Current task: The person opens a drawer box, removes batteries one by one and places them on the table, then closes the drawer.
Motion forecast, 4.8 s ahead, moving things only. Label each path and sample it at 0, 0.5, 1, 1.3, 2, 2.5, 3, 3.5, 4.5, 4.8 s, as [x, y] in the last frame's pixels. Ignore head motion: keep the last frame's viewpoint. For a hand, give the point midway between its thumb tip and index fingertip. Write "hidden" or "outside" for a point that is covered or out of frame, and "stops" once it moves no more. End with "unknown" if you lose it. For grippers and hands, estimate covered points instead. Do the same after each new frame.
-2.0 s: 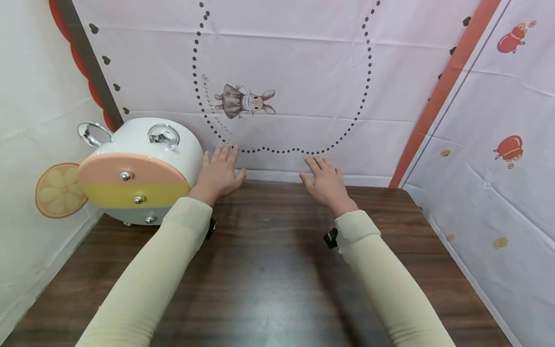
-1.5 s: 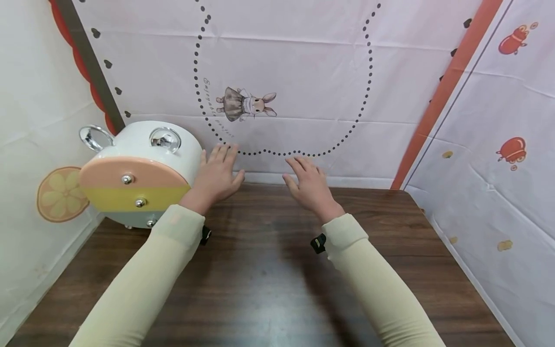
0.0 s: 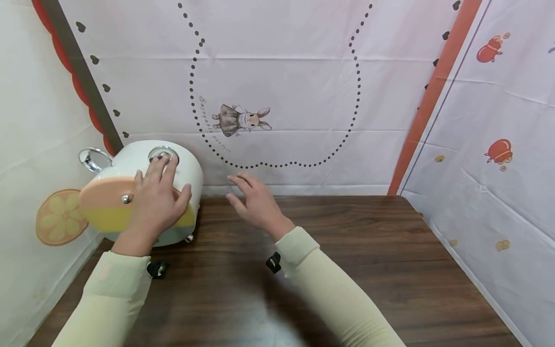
white drawer box with chrome ears: [136, 191] [136, 191] [136, 191] [136, 191] [143, 192] [143, 192] [146, 192] [154, 192] [191, 192] [206, 192]
peach drawer with silver knob: [127, 194] [127, 194] [127, 194] [127, 194] [133, 189] [134, 190] [138, 191] [147, 191] [187, 191] [204, 191]
left hand: [178, 170] [145, 171] [115, 174] [101, 175] [78, 186] [84, 187] [91, 189] [102, 190] [145, 190] [163, 191]
right hand: [225, 187] [211, 189] [198, 190] [193, 190] [183, 190] [178, 192] [182, 191] [191, 193] [232, 193] [248, 193]

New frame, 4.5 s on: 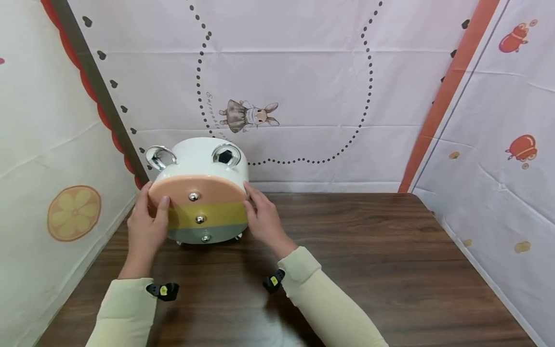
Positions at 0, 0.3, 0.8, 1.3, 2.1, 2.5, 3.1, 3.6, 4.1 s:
white drawer box with chrome ears: [199, 190] [214, 190] [240, 188] [264, 186] [283, 183] stops
peach drawer with silver knob: [195, 191] [212, 190] [239, 189] [264, 186] [284, 182] stops
left hand: [153, 188] [171, 188] [198, 188] [224, 187] [245, 185] [246, 184] stops
right hand: [240, 191] [256, 191] [281, 191] [304, 190] [323, 189] [323, 189] [321, 190] [321, 190] [304, 191]

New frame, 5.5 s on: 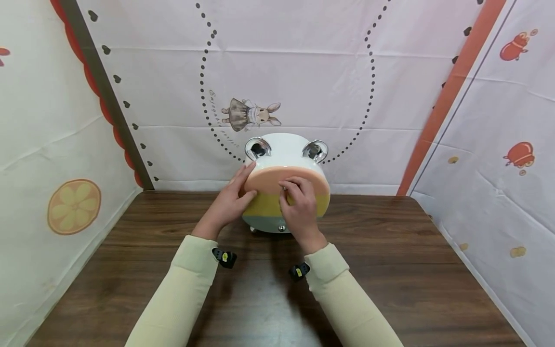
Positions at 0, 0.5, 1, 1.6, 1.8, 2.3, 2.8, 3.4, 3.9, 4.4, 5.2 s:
peach drawer with silver knob: [286, 180] [286, 181] [286, 184] [286, 190] [287, 193] [287, 198] [288, 203] stops
right hand: [277, 186] [277, 187] [276, 192] [278, 204] [279, 209] [280, 220] [280, 230] [280, 237] [282, 240] [296, 223] [306, 189]

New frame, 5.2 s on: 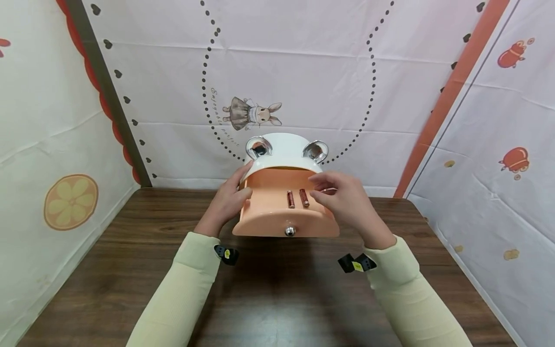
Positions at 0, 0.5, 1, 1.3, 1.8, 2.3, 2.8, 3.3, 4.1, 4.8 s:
red battery: [290, 199] [290, 199] [315, 201] [314, 204] [301, 193] [304, 194] [310, 181] [330, 172] [347, 183] [346, 198]
right hand: [307, 189] [304, 186] [313, 194] [314, 196] [308, 198] [302, 203] [299, 188] [312, 178] [333, 182] [338, 196]

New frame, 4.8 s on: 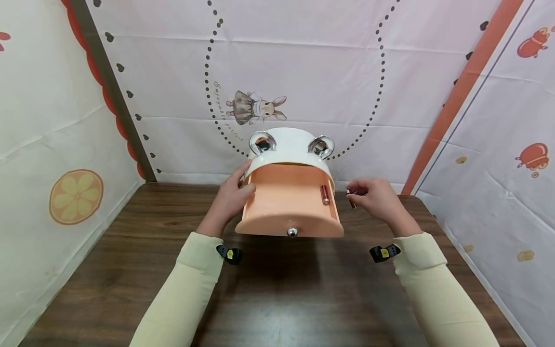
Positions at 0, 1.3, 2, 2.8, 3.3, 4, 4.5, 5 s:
red battery: [352, 199] [342, 218] hidden hidden hidden [345, 237] stops
right hand: [344, 194] [333, 214] [328, 222] [330, 227] [332, 222] [336, 202] [337, 188] [324, 193]

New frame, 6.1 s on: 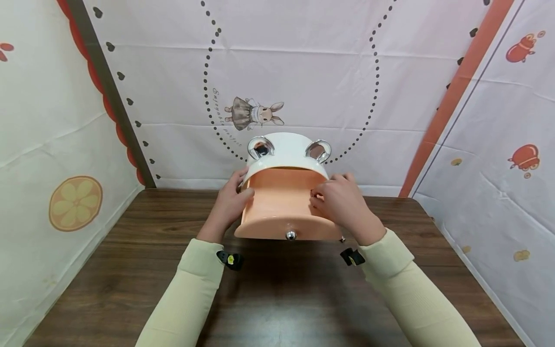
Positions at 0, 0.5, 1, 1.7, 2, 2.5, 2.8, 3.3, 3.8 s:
red battery: [318, 197] [306, 199] [302, 198] [312, 194] [322, 191] [333, 189] [337, 190] [339, 195] [341, 202]
right hand: [311, 201] [300, 203] [299, 202] [304, 196] [311, 193] [320, 191] [325, 193] [333, 197] [337, 204]

